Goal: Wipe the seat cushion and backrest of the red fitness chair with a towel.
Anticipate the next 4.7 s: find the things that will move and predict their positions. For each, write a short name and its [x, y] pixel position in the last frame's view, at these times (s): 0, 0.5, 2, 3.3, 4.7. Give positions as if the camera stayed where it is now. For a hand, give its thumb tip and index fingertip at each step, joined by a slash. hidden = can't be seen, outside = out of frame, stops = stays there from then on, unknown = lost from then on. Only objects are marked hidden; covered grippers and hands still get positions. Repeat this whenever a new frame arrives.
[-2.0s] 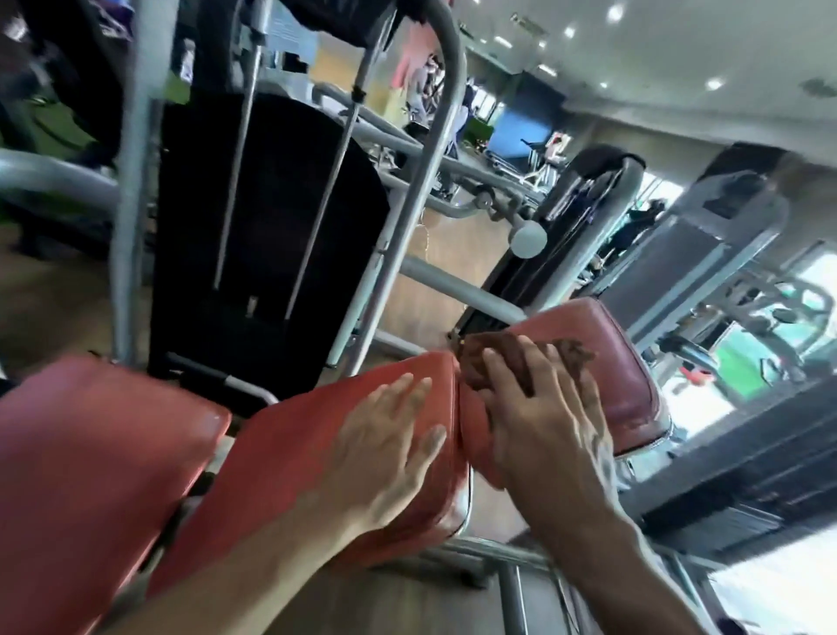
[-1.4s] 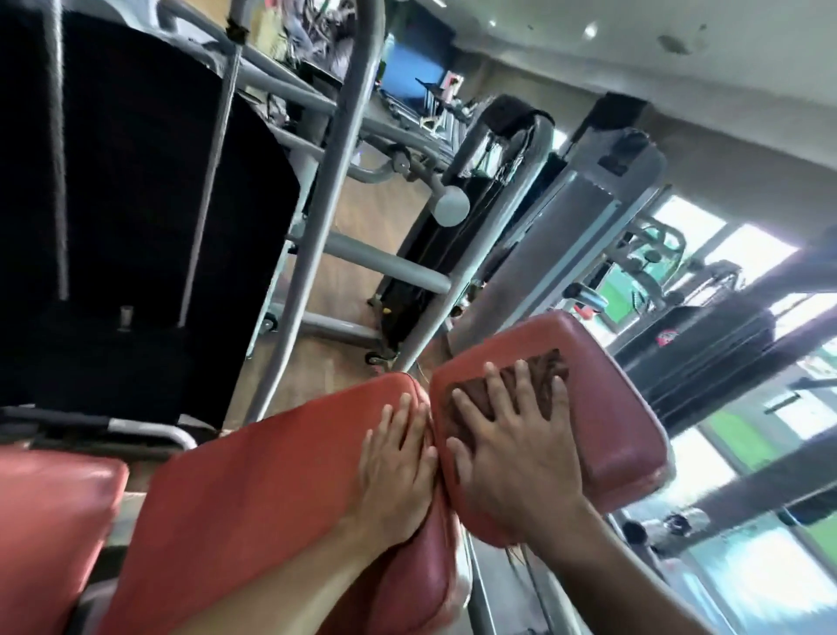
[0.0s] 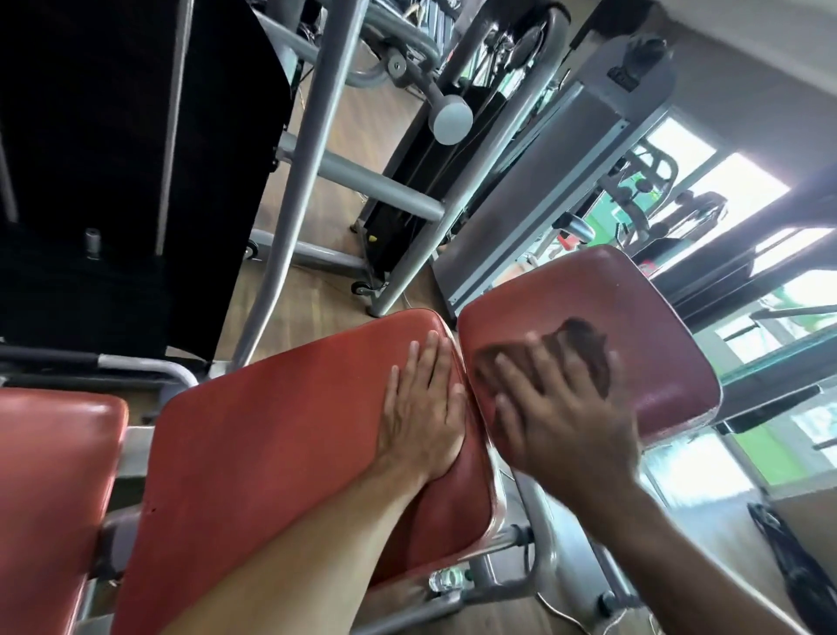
small brown towel: [547, 369] [614, 351] [561, 357] [566, 268] [492, 350]
left hand: [455, 385]/[445, 333] [455, 385]/[444, 335] [458, 382]/[445, 333] [456, 384]/[444, 335] [415, 389]/[407, 347]
right hand: [512, 397]/[518, 363] [562, 371]/[575, 334] [519, 388]/[533, 345] [517, 280]/[523, 256] [459, 375]/[462, 353]

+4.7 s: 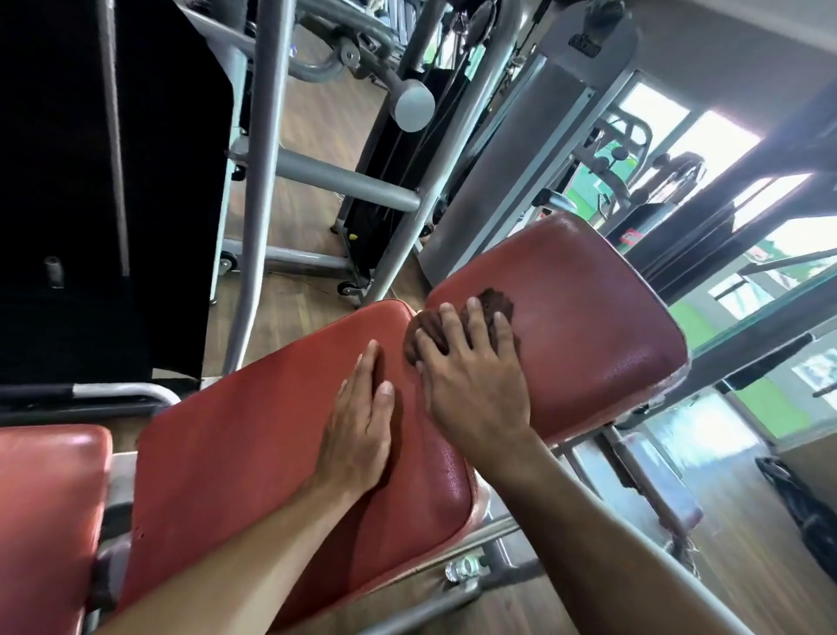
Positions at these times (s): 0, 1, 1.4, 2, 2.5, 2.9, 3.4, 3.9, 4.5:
small brown towel: [460, 334] [401, 361] [389, 319] [384, 389] [422, 470] [423, 502] [401, 492] [368, 415] [344, 340]
left hand: [384, 382]/[374, 340] [434, 365]/[414, 319] [402, 295]/[382, 269] [402, 371]/[382, 336] [464, 465]/[437, 405] [470, 508]/[440, 450] [437, 499]/[410, 434] [393, 407]/[373, 362] [358, 316]/[345, 303]
right hand: [428, 363]/[431, 340] [446, 344]/[448, 302] [444, 340]/[445, 302] [439, 337]/[435, 291] [435, 340]/[430, 293] [436, 345]/[428, 303] [408, 365]/[406, 323] [410, 374]/[413, 338] [405, 367]/[408, 332]

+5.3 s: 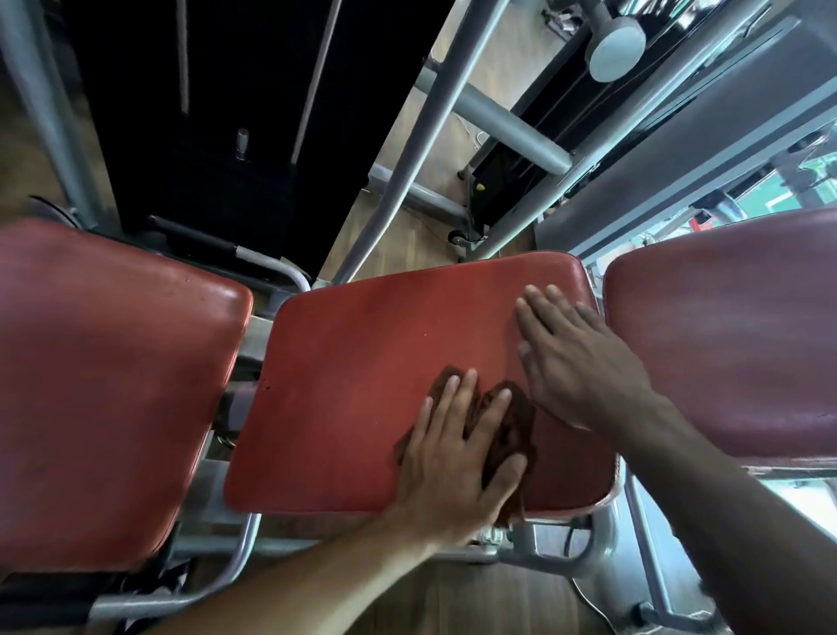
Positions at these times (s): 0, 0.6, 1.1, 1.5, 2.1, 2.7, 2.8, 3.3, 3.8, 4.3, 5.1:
small brown towel: [477, 429] [453, 353] [451, 282] [437, 319] [424, 445] [417, 340] [416, 301] [405, 297] [401, 406] [399, 455] [384, 292]
left hand: [515, 449]/[501, 384] [489, 356]/[472, 310] [483, 273]/[471, 251] [475, 321]/[463, 283] [466, 467]/[452, 407] [448, 336]/[434, 298] [446, 294]/[432, 265] [436, 291]/[423, 267] [437, 408]/[420, 364] [433, 459]/[418, 405] [410, 283]/[400, 266]
right hand: [525, 341]/[523, 296] [517, 341]/[522, 302] [513, 340]/[521, 298] [513, 340]/[520, 298] [467, 343]/[475, 306] [469, 339]/[472, 303] [467, 341]/[472, 303] [468, 339]/[471, 302] [461, 340]/[469, 304] [448, 348]/[450, 305] [430, 351]/[435, 314]

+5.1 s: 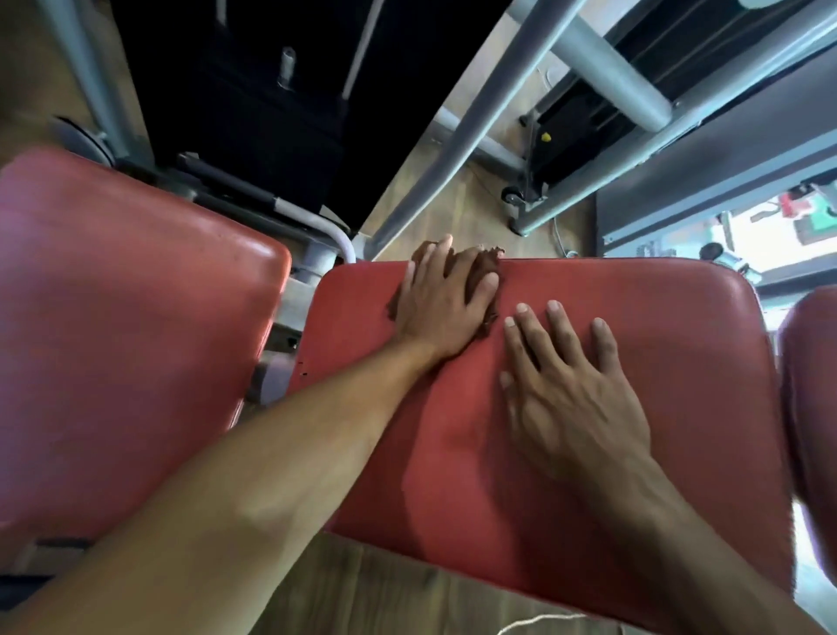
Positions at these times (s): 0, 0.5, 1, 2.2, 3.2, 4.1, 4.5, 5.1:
small brown towel: [452, 281] [428, 338] [408, 490] [404, 281] [357, 476] [356, 313] [352, 301] [305, 465]
left hand: [489, 277]/[474, 249] [470, 341]/[454, 295] [451, 503]/[433, 437] [433, 270]/[428, 246] [396, 492]/[386, 433] [385, 315]/[379, 278] [380, 299]/[377, 269] [336, 467]/[332, 418]
right hand: [512, 375]/[519, 323] [508, 372]/[518, 320] [462, 381]/[473, 324] [446, 380]/[457, 329] [427, 378]/[438, 327] [391, 373]/[402, 326] [391, 372]/[405, 325] [383, 374]/[400, 327]

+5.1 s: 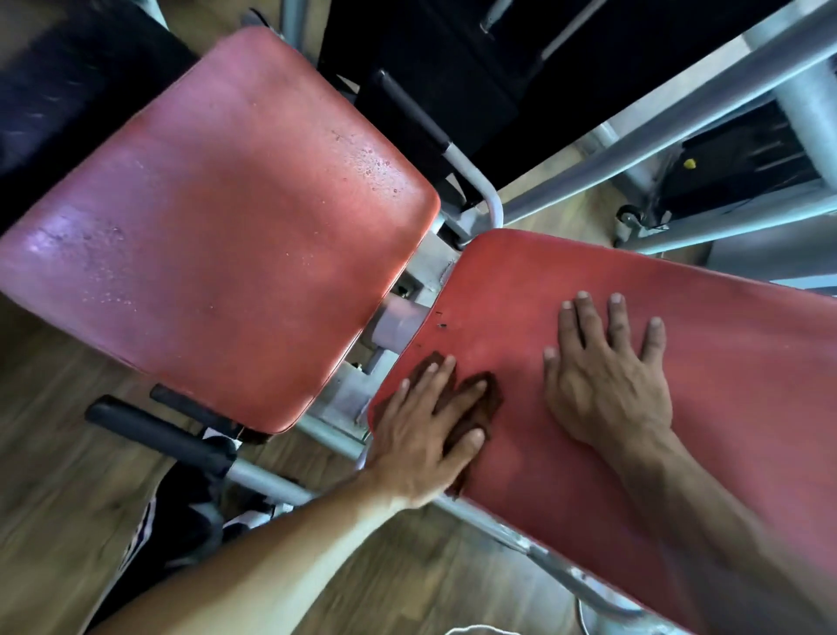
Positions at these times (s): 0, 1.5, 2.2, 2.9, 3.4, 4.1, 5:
small brown towel: [441, 412] [518, 273] [464, 362] [501, 270] [470, 349] [312, 372] [260, 213]
left hand: [476, 427]/[476, 377] [553, 283]/[556, 250] [508, 373]/[509, 330] [540, 270]/[540, 237] [507, 356]/[504, 314] [338, 356]/[331, 325] [203, 193]/[223, 152]
right hand: [551, 351]/[574, 309] [551, 347]/[573, 307] [548, 344]/[570, 300] [549, 347]/[568, 308] [549, 343]/[568, 303] [394, 402]/[404, 359] [225, 214]/[253, 179]

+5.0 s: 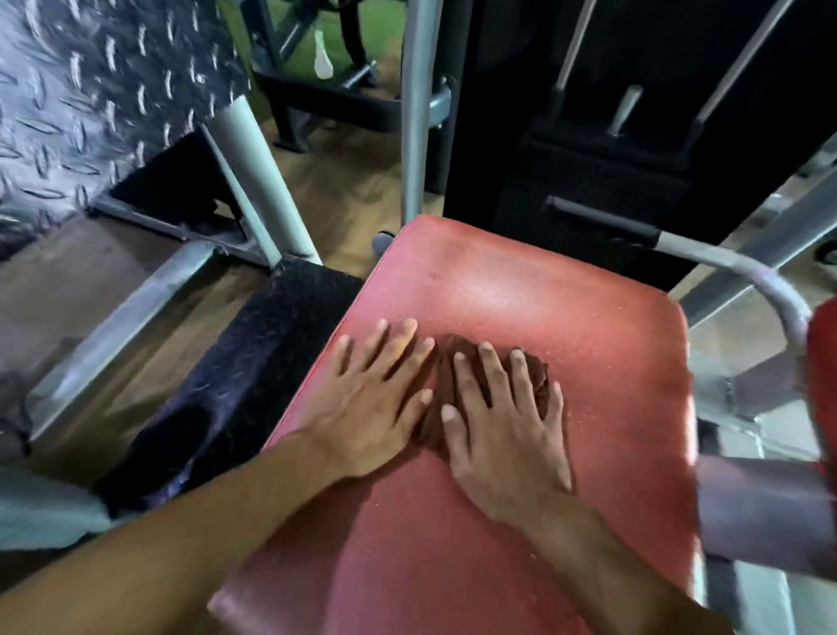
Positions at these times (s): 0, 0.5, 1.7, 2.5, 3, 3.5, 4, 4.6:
small brown towel: [487, 390] [469, 379] [486, 285] [445, 242] [496, 273] [556, 293] [628, 311] [623, 331]
left hand: [423, 388]/[425, 335] [422, 385]/[425, 327] [431, 344]/[431, 291] stops
right hand: [451, 406]/[463, 352] [438, 398]/[440, 334] [442, 286]/[446, 251] [400, 232]/[400, 215] [466, 271]/[467, 241] [521, 290]/[531, 259] [592, 296]/[608, 270] [573, 317]/[594, 287]

